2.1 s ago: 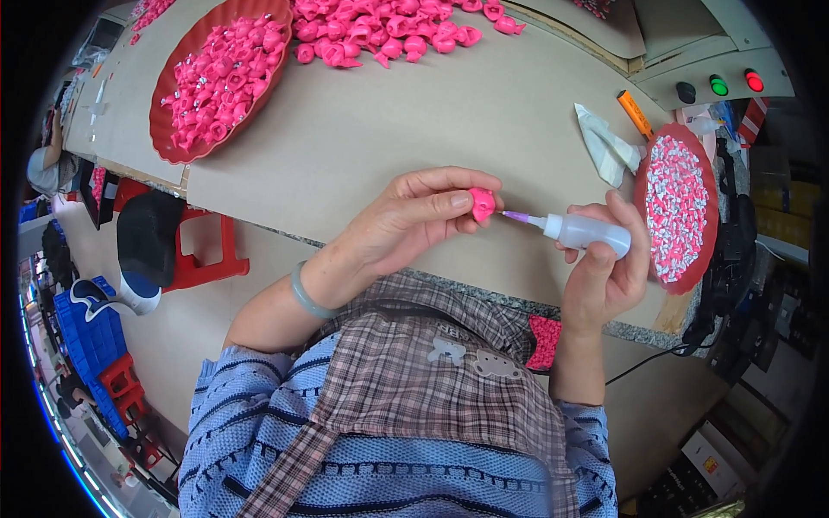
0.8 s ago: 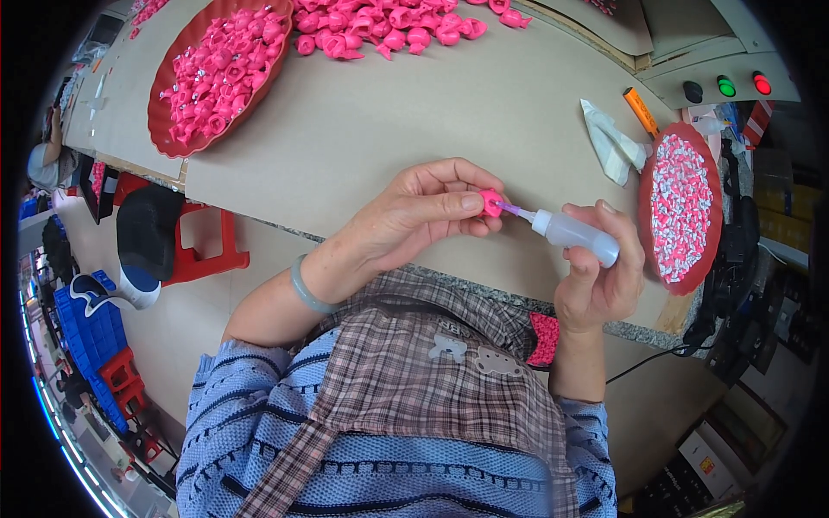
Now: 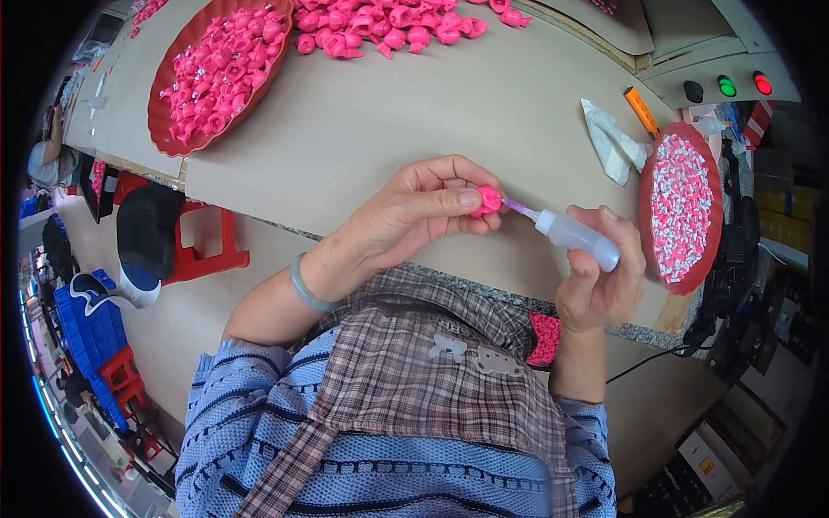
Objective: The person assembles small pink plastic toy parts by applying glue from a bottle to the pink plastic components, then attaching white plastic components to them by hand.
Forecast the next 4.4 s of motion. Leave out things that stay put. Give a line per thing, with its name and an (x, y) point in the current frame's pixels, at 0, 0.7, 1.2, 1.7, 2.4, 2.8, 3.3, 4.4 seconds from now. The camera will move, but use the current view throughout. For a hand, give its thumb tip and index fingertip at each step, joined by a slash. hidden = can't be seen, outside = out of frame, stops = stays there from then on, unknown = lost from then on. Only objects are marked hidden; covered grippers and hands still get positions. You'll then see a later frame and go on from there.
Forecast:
glue bottle with purple nozzle: (574, 236) (569, 238) (571, 230) (605, 88) outside (587, 141) (578, 223) (561, 254)
pink plastic toy shell: (487, 201) (485, 197) (487, 189) (485, 199) (487, 206) (484, 190) (501, 207) (504, 218)
small white and pink plastic insert: hidden hidden hidden hidden hidden (545, 141) (525, 209) (517, 222)
left hand: (471, 191)/(493, 185) (473, 200)/(491, 178) (476, 198)/(493, 173) (465, 194)/(492, 182) (473, 196)/(502, 188) (475, 182)/(500, 169) (502, 212)/(511, 194) (502, 219)/(516, 204)
right hand: (574, 258)/(610, 205) (567, 256)/(604, 207) (554, 250)/(602, 205) (590, 92)/(601, 74) (588, 2)/outside (551, 135)/(541, 128) (529, 211)/(530, 199) (517, 229)/(524, 212)

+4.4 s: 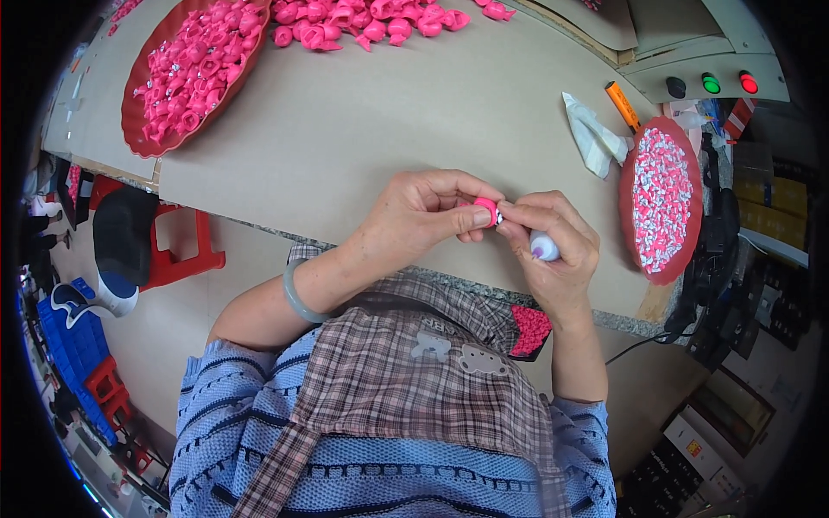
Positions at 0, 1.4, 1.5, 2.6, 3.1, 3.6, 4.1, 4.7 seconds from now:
glue bottle with purple nozzle: (544, 247) (522, 250) (522, 250) (515, 255) (530, 245) (511, 252) (509, 251) (521, 248)

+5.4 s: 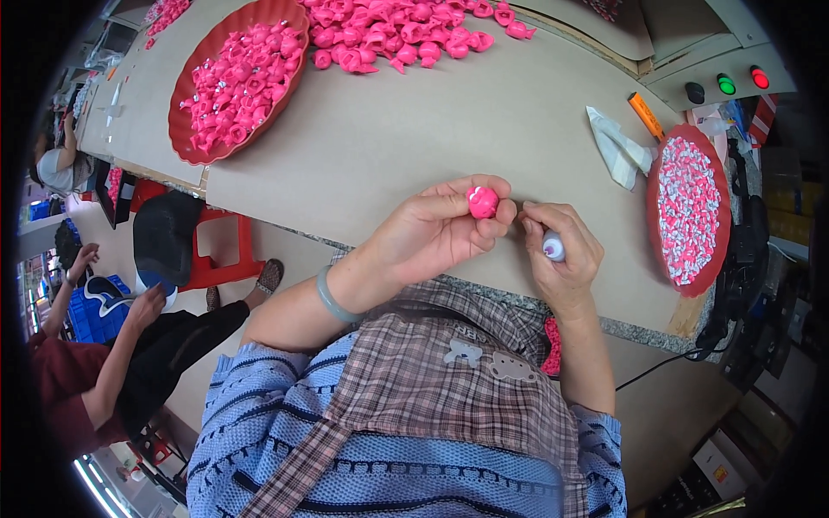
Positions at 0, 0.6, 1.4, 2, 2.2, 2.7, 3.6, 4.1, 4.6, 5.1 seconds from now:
glue bottle with purple nozzle: (553, 247) (552, 249) (565, 239) (574, 230) (578, 221) (605, 220) (591, 233) stops
pink plastic toy shell: (482, 202) (330, 84) hidden hidden hidden hidden hidden hidden hidden hidden
small white and pink plastic insert: (475, 193) (341, 84) hidden hidden hidden hidden hidden hidden hidden hidden
pink plastic toy shell: hidden hidden hidden (493, 157) (496, 175) (507, 199) stops
left hand: (477, 192)/(505, 188) (322, 80)/(338, 66) (410, 46)/(422, 19) (479, 158)/(502, 133) (479, 170)/(502, 152) (487, 189)/(511, 174) (494, 198)/(516, 184) (491, 201)/(508, 189) stops

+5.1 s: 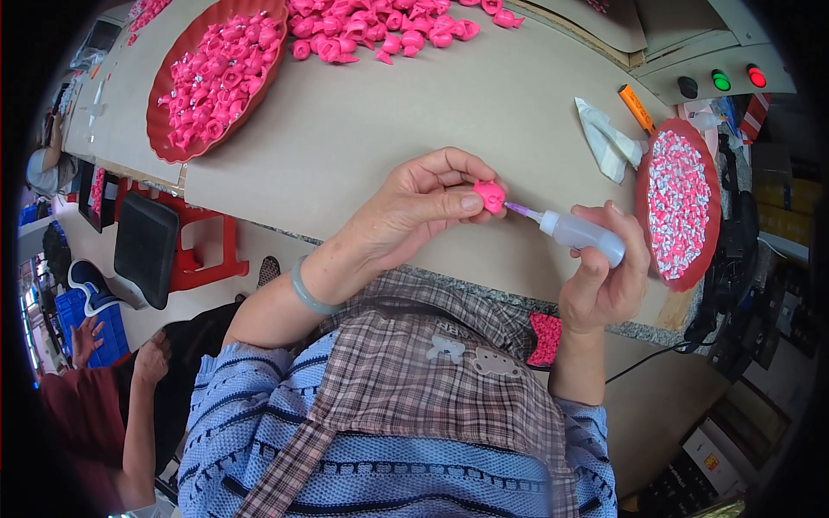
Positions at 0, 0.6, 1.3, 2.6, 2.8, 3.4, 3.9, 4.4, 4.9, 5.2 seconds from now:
glue bottle with purple nozzle: (579, 234) (570, 235) (599, 91) outside outside outside (579, 40) (587, 197) (561, 224) (557, 229)
small white and pink plastic insert: hidden hidden hidden hidden hidden hidden (541, 44) (538, 185) (516, 203) (512, 206)
left hand: (474, 197)/(489, 177) (478, 205)/(486, 176) (465, 191)/(480, 173) (473, 197)/(499, 176) (473, 201)/(497, 178) (473, 201)/(497, 180) (469, 189)/(491, 175) (482, 187)/(499, 176) (496, 203)/(508, 190) (498, 203)/(509, 191)
right hand: (587, 257)/(613, 202) (579, 253)/(605, 199) (581, 93)/(599, 77) outside outside outside (547, 38)/(545, 39) (536, 197)/(539, 169) (522, 213)/(523, 194) (521, 217)/(516, 194)

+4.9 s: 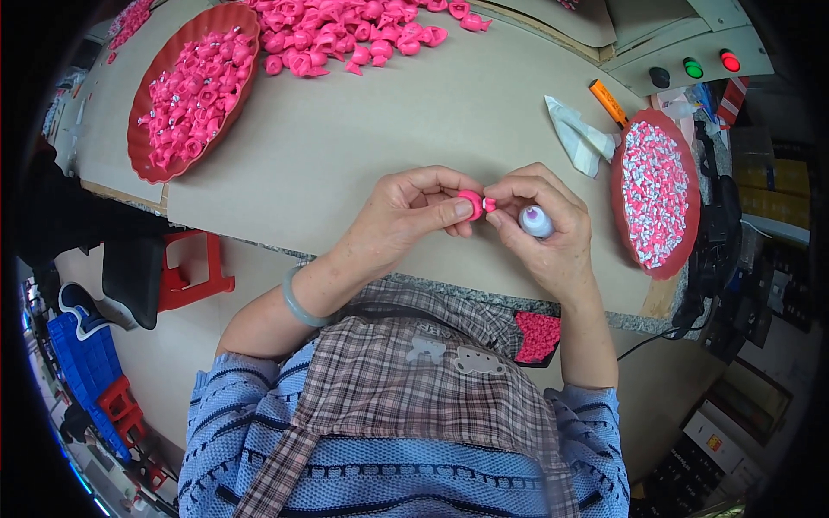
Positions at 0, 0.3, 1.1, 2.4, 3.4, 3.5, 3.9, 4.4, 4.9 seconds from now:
glue bottle with purple nozzle: (535, 221) (531, 226) (535, 228) (527, 233) (513, 253) stops
small white and pink plastic insert: (488, 203) (485, 207) (493, 205) (481, 210) (479, 219) (479, 218) (480, 218) (479, 217) (477, 211)
left hand: (468, 204)/(481, 192) (471, 205)/(481, 192) (469, 206)/(477, 191) (467, 210)/(477, 193) (470, 219)/(478, 208) (471, 218)/(477, 208) (470, 218)/(476, 209) (471, 217)/(477, 209) (468, 211)/(476, 197)
right hand: (495, 213)/(494, 194) (495, 217)/(488, 194) (493, 209)/(497, 199) (486, 215)/(491, 201) (479, 230)/(488, 216) (479, 230)/(489, 216) (478, 228)/(490, 215) (477, 227)/(489, 214) (475, 222)/(487, 207)

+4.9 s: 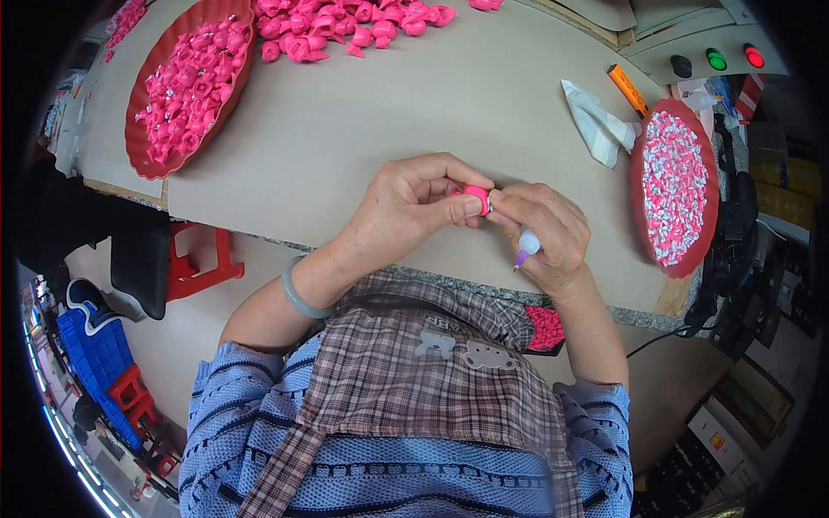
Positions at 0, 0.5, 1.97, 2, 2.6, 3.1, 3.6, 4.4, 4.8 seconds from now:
glue bottle with purple nozzle: (528, 243) (528, 221) (536, 217) (536, 216) (534, 215) (518, 215) (520, 217) (545, 187) (565, 181)
pink plastic toy shell: (475, 199) (470, 184) (454, 173) (454, 172) (441, 174) hidden hidden hidden hidden
pink plastic toy shell: (486, 4) (486, 4) (486, 4) (486, 4) (486, 4) (486, 4) (477, 45) (452, 157) (463, 166)
left hand: (479, 202)/(489, 186) (462, 189)/(481, 166) (449, 182)/(470, 159) (449, 182)/(471, 159) (434, 187)/(453, 156) (269, 50)/(290, 4) (482, 7)/outside (460, 120)/(475, 129) (452, 141)/(487, 140)
right hand: (487, 213)/(500, 198) (477, 196)/(499, 177) (498, 187)/(510, 170) (499, 187)/(511, 170) (498, 190)/(508, 173) (487, 193)/(492, 177) (490, 192)/(496, 175) (531, 187)/(546, 153) (552, 183)/(566, 145)

